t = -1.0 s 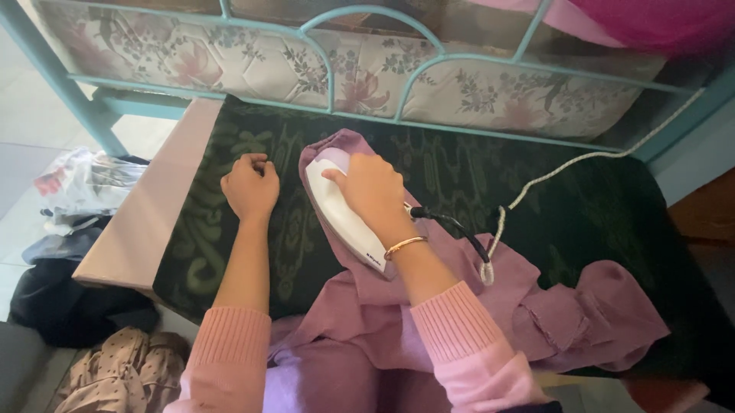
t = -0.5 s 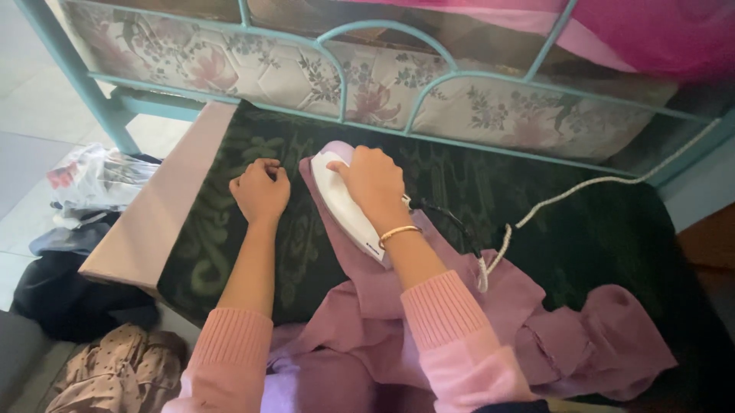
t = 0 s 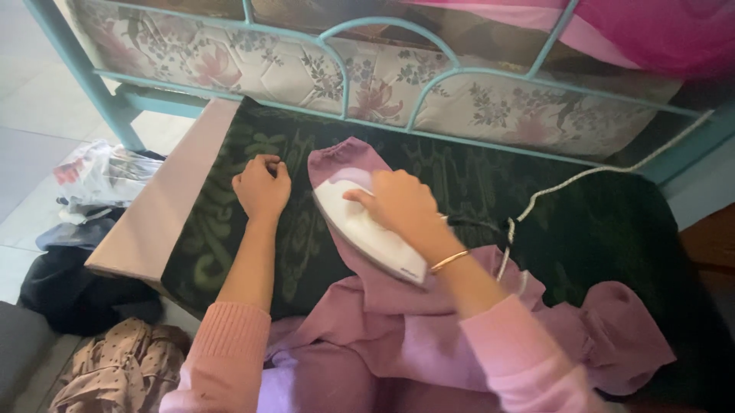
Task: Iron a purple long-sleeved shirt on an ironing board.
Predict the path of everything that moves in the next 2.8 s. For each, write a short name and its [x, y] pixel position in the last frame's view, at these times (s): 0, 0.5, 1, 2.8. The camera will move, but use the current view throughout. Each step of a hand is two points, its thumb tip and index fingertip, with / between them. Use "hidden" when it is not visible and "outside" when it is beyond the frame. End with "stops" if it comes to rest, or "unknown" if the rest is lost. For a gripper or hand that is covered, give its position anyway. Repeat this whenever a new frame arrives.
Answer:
white and lilac clothes iron: [370, 227] [561, 200] [658, 249] [661, 275]
purple long-sleeved shirt: [419, 327] [460, 338] [447, 320] outside
left hand: [280, 165]/[276, 162] [372, 251]/[355, 204] [297, 128]/[287, 111] outside
right hand: [346, 195]/[380, 191] [526, 193]/[547, 187] [605, 262]/[626, 246] [321, 272]/[317, 244]

